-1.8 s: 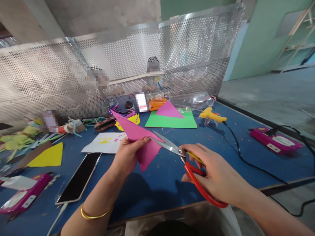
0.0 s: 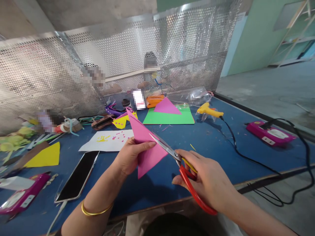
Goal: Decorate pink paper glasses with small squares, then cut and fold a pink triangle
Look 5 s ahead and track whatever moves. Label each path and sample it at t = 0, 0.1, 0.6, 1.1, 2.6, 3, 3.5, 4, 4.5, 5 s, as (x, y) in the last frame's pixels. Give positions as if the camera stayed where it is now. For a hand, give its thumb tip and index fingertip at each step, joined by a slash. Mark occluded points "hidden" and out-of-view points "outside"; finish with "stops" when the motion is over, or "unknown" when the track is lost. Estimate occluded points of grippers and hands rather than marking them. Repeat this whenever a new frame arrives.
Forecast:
folded pink paper triangle: (147, 147) (147, 147) (147, 148) (152, 151) (153, 151) (151, 156) stops
left hand: (156, 144)/(153, 140) (157, 144)/(153, 140) (157, 145)/(153, 140) (162, 151)/(161, 146) (150, 132)/(150, 133) (148, 133)/(147, 136) (149, 135)/(147, 139) stops
right hand: (173, 178)/(175, 154) (173, 176)/(174, 154) (176, 170)/(175, 155) (171, 172)/(175, 151) (173, 167)/(174, 157) (169, 169)/(172, 154) (178, 168)/(171, 158) (179, 170)/(172, 163) (174, 169)/(170, 158) (174, 170)/(170, 161)

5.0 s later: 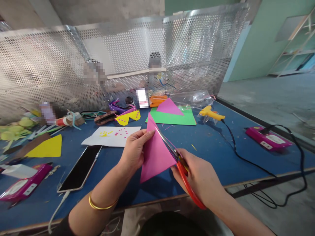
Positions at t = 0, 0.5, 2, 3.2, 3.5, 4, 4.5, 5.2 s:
folded pink paper triangle: (157, 152) (153, 154) (158, 159) (161, 162) (162, 163) (162, 163) (156, 152) (152, 141)
red and yellow handled scissors: (180, 161) (180, 160) (179, 157) (180, 157) (180, 154) (181, 153) (190, 133) (195, 137)
left hand: (158, 131)/(154, 134) (159, 132)/(155, 136) (161, 135)/(158, 139) (165, 138)/(162, 142) (167, 139)/(164, 143) (168, 140)/(165, 143) (153, 130)/(150, 132) (143, 124)/(142, 127)
right hand: (177, 166)/(173, 158) (176, 166)/(174, 159) (175, 161)/(173, 152) (177, 159)/(175, 156) (174, 156)/(173, 152) (176, 152)/(175, 150) (189, 135)/(191, 130) (159, 133)/(162, 135)

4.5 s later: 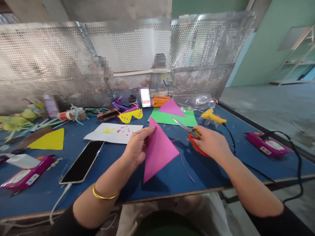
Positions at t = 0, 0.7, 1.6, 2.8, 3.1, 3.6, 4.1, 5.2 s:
folded pink paper triangle: (159, 149) (155, 139) (156, 138) (159, 125) (161, 127) (148, 120) (147, 123) (133, 123)
red and yellow handled scissors: (192, 134) (198, 136) (198, 136) (198, 136) (198, 136) (198, 136) (198, 136) (191, 134)
left hand: (157, 128)/(154, 131) (147, 122)/(146, 125) (148, 122)/(148, 125) (144, 119)/(150, 122) (150, 122)/(157, 132) (157, 127)/(156, 127) (157, 127)/(155, 128) (152, 127)/(150, 127)
right hand: (191, 136)/(193, 131) (162, 132)/(165, 134) (165, 131)/(167, 134) (172, 123)/(172, 124) (179, 120)/(175, 121) (165, 130)/(164, 131) (164, 131)/(165, 137) (202, 140)/(192, 131)

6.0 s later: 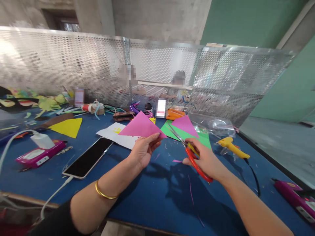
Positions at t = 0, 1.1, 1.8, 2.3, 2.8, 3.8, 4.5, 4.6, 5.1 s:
red and yellow handled scissors: (189, 149) (187, 154) stops
left hand: (158, 134)/(158, 133) (162, 138)/(161, 138) (162, 138)/(161, 138) (160, 138)/(160, 138) (161, 137)/(160, 136) (162, 139)/(162, 138) stops
right hand: (182, 157)/(183, 142) (180, 164)/(181, 147) (180, 165)/(181, 148) (180, 165)/(182, 147) (181, 164)/(181, 147) (180, 163)/(181, 148) (179, 165)/(179, 150) (179, 164)/(179, 150) (179, 164)/(178, 152)

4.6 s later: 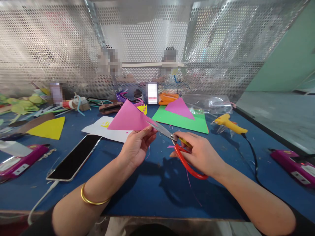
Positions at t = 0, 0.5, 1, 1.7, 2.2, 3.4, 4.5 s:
folded pink paper triangle: (128, 119) (129, 118) (130, 118) (136, 120) (138, 119) (140, 134) (140, 133)
red and yellow handled scissors: (178, 142) (177, 142) (178, 142) (178, 143) (178, 141) (185, 141) (187, 143)
left hand: (150, 127)/(150, 127) (151, 126)/(151, 125) (153, 127)/(153, 126) (158, 130)/(157, 130) (159, 130)/(159, 131) (148, 130)/(147, 127) (147, 129)/(145, 127)
right hand: (171, 152)/(171, 137) (171, 152)/(170, 139) (171, 153)/(171, 138) (171, 151)/(170, 142) (172, 148)/(172, 139) (182, 153)/(179, 137) (183, 152)/(177, 140)

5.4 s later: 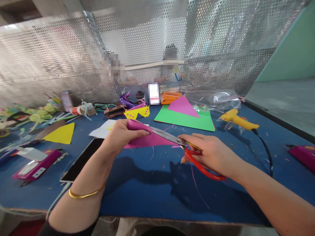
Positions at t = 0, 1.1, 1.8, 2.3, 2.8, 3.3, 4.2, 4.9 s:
folded pink paper triangle: (145, 136) (147, 132) (156, 130) (158, 127) (162, 128) (178, 117) (160, 128) (165, 133)
red and yellow handled scissors: (186, 146) (198, 137) (199, 152) stops
left hand: (150, 133)/(148, 130) (144, 120)/(146, 122) (146, 122)/(147, 122) (146, 122)/(146, 123) (149, 123)/(150, 124) (169, 142)/(169, 131) (161, 134)/(160, 130) (145, 122)/(145, 122)
right hand: (184, 153)/(177, 141) (199, 137)/(200, 135) (167, 123)/(169, 130) (160, 142)/(156, 141) (163, 144)/(160, 145) (171, 132)/(175, 142) (172, 126)/(173, 131) (181, 118)/(180, 118)

